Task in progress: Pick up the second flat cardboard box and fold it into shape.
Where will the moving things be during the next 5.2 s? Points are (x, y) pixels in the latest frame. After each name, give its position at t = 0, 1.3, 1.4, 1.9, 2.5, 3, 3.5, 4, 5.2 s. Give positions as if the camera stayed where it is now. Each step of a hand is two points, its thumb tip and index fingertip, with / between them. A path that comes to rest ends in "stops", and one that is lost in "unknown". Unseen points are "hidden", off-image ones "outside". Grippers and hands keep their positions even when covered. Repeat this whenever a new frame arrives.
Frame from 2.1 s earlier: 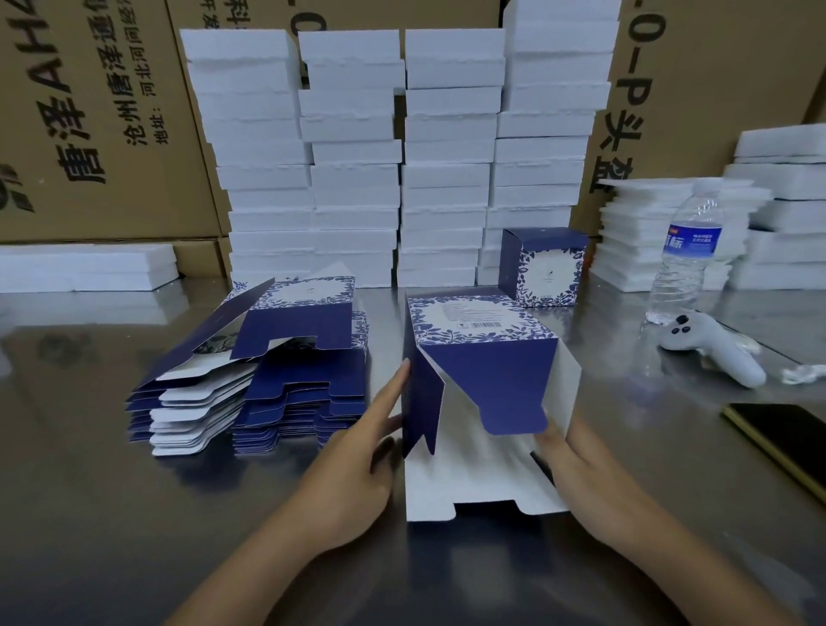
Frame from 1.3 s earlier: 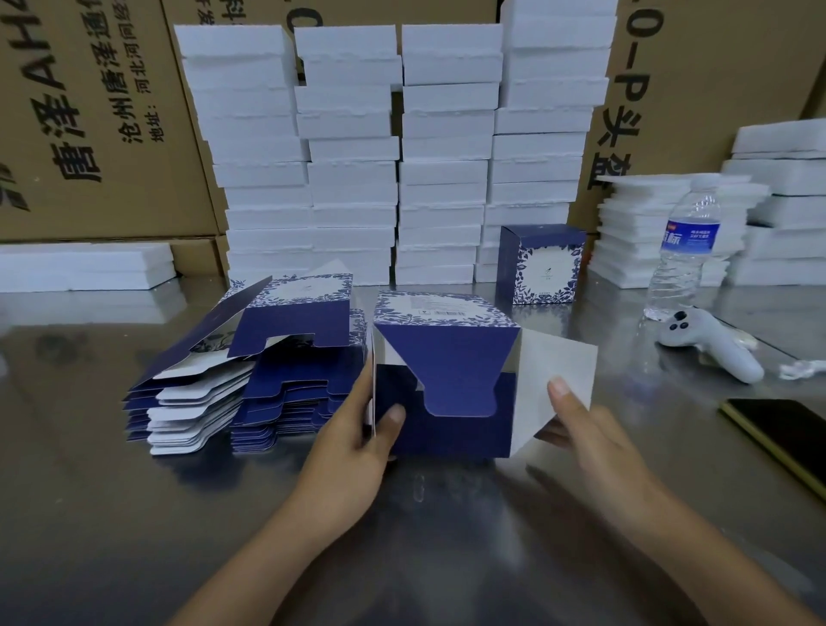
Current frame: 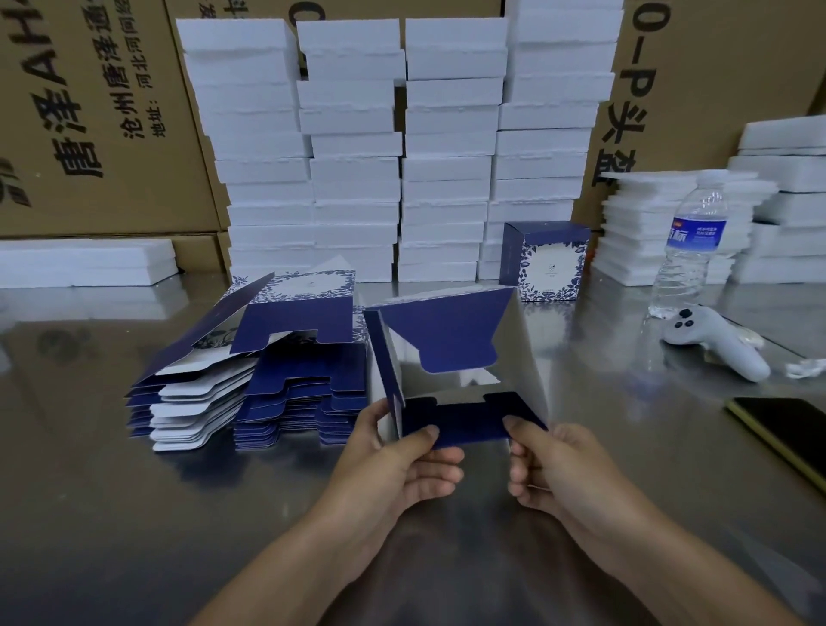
navy floral cardboard box: (454, 365) (473, 358) (472, 346) (459, 368) (443, 390) (456, 394) (454, 396) (456, 390) (459, 385)
left hand: (441, 430)/(417, 402) (437, 410)/(419, 398) (427, 394)/(414, 386) (461, 418)/(396, 327) (404, 376)/(393, 367) (430, 398)/(408, 372) (429, 398)/(407, 372) (438, 405)/(415, 372) (438, 379)/(411, 363)
right hand: (497, 417)/(509, 454) (496, 390)/(497, 433) (504, 394)/(534, 387) (490, 429)/(532, 321) (509, 404)/(515, 416) (530, 394)/(533, 420) (518, 388)/(540, 427) (506, 416)/(534, 455) (491, 459)/(540, 482)

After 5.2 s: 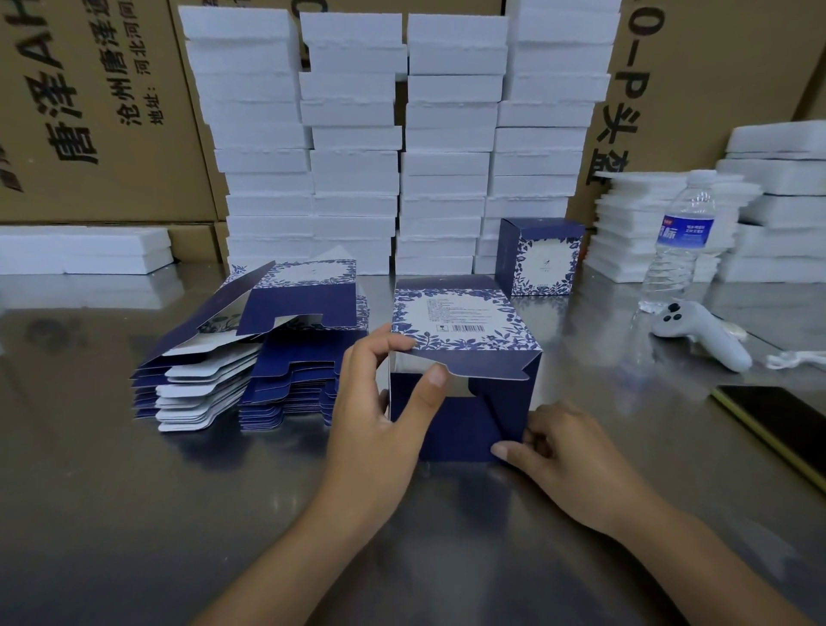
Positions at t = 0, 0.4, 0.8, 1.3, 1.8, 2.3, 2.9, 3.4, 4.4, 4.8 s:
navy floral cardboard box: (462, 367) (458, 367) (490, 380) (500, 394) (494, 393) (488, 390) stops
left hand: (446, 356)/(418, 343) (431, 367)/(413, 341) (470, 390)/(440, 332) (459, 390)/(416, 343) (433, 389)/(428, 350) (436, 398)/(429, 361) (443, 410)/(426, 359) (444, 431)/(406, 460) (461, 470)/(415, 449) (466, 411)/(440, 325)
right hand: (490, 439)/(537, 460) (487, 444)/(522, 443) (538, 372)/(539, 343) (580, 354)/(558, 375) (558, 369)/(556, 369) (568, 370)/(555, 354) (569, 367)/(553, 353) (553, 369)/(554, 353) (588, 374)/(531, 345) (509, 384)/(522, 343)

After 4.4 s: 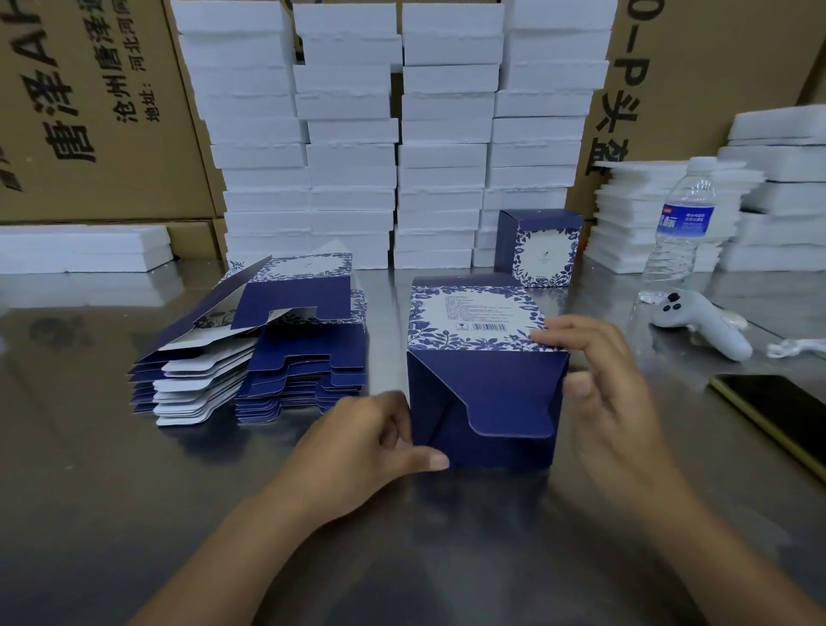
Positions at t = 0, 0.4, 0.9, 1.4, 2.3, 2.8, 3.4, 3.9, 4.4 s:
navy floral cardboard box: (483, 370) (480, 373) (469, 385) (468, 388) (470, 385) (471, 384) (473, 383) (469, 380) (468, 378)
left hand: (454, 460)/(409, 440) (456, 400)/(430, 315) (439, 374)/(441, 356) (459, 375)/(465, 373) (439, 367)/(436, 366) (435, 369)/(435, 361) (421, 370)/(418, 365) (412, 364)/(416, 365) (411, 363)/(416, 364)
right hand: (576, 360)/(522, 334) (501, 373)/(513, 332) (493, 388)/(505, 344) (484, 370)/(474, 367) (492, 366)/(487, 365) (494, 370)/(490, 354) (500, 362)/(501, 355) (528, 355)/(512, 347) (532, 350)/(524, 343)

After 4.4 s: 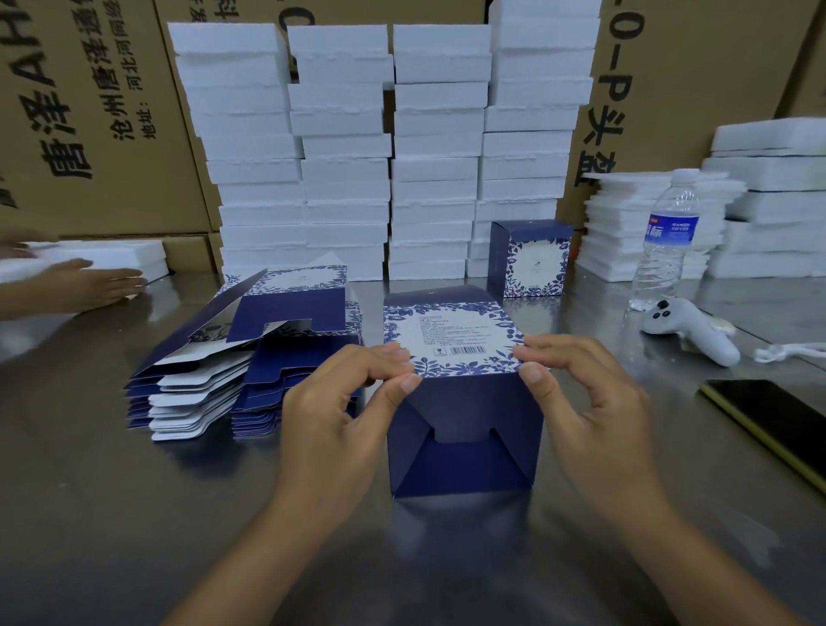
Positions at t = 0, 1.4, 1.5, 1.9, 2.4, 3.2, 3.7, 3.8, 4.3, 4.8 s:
navy floral cardboard box: (461, 387) (450, 384) (451, 384) (448, 388) (447, 394) (426, 363) (504, 330) (525, 304) (499, 323) (497, 349)
left hand: (404, 373)/(410, 375) (429, 397)/(406, 325) (428, 396)/(407, 323) (426, 392)/(405, 340) (395, 360)/(370, 298) (311, 340)/(350, 328) (344, 342)/(358, 343) (354, 335)/(336, 314) (508, 450)/(393, 281) (418, 371)/(408, 281)
right hand: (522, 359)/(515, 352) (482, 403)/(510, 350) (481, 401)/(510, 354) (482, 398)/(514, 357) (538, 362)/(516, 329) (526, 360)/(516, 345) (577, 359)/(559, 329) (562, 356)/(557, 337) (463, 414)/(455, 429) (444, 387)/(440, 373)

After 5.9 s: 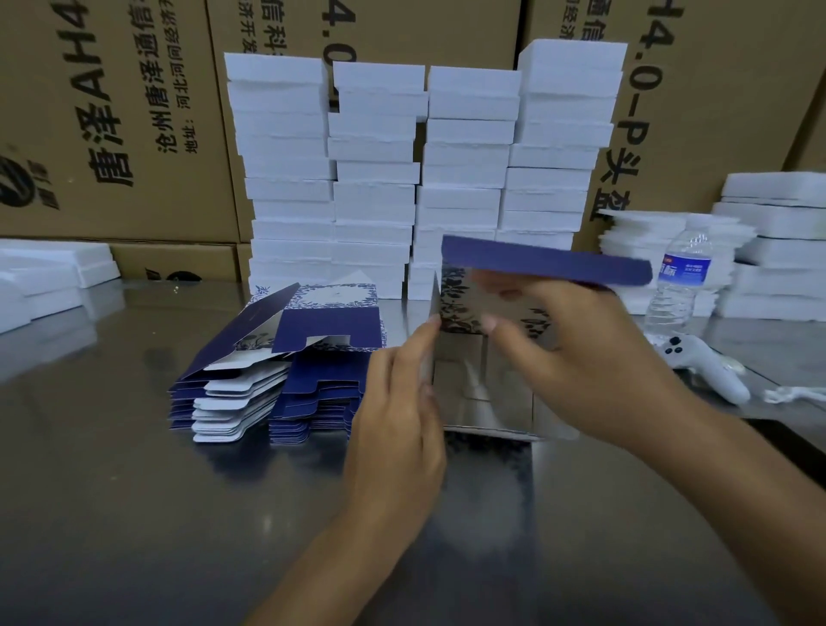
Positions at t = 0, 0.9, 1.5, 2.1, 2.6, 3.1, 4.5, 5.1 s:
navy floral cardboard box: (503, 346) (520, 445) (524, 461) (523, 467) (521, 469) (513, 464) (473, 448) (489, 460)
left hand: (431, 383)/(451, 314) (450, 368)/(469, 318) (448, 380)/(451, 411) (445, 367)/(448, 406) (431, 369)/(440, 394) (428, 369)/(442, 397) (395, 369)/(420, 315) (384, 375)/(382, 302)
right hand: (478, 311)/(462, 272) (485, 338)/(446, 322) (423, 383)/(456, 402) (432, 393)/(481, 422) (457, 422)/(518, 447) (473, 429)/(536, 469) (513, 354)/(502, 382) (498, 351)/(494, 381)

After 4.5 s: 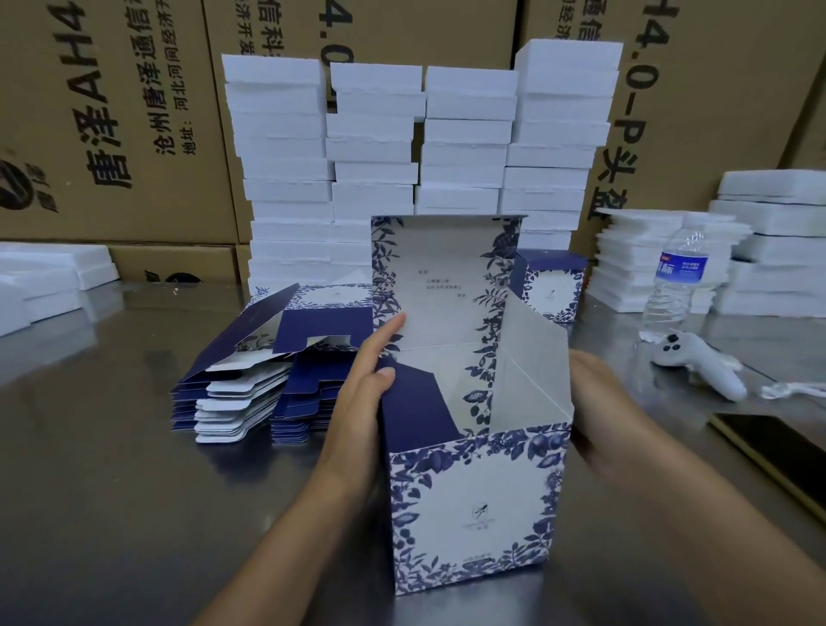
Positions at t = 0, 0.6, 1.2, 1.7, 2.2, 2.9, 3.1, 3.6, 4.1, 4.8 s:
navy floral cardboard box: (474, 445) (489, 457) (489, 457) (499, 461) (488, 449) (488, 448) (491, 447) (488, 446) (490, 442) (501, 457)
left hand: (395, 368)/(420, 315) (385, 374)/(382, 303) (397, 373)/(440, 366) (407, 376)/(444, 356) (397, 370)/(427, 345) (395, 369)/(426, 344) (395, 367)/(429, 344) (395, 367)/(429, 344) (406, 357)/(427, 326) (410, 356)/(440, 356)
right hand: (512, 352)/(501, 380) (497, 350)/(494, 379) (498, 362)/(517, 392) (513, 374)/(557, 393) (514, 382)/(563, 419) (523, 392)/(576, 420) (532, 395)/(578, 434) (544, 411)/(589, 429) (545, 402)/(609, 436) (562, 318)/(496, 347)

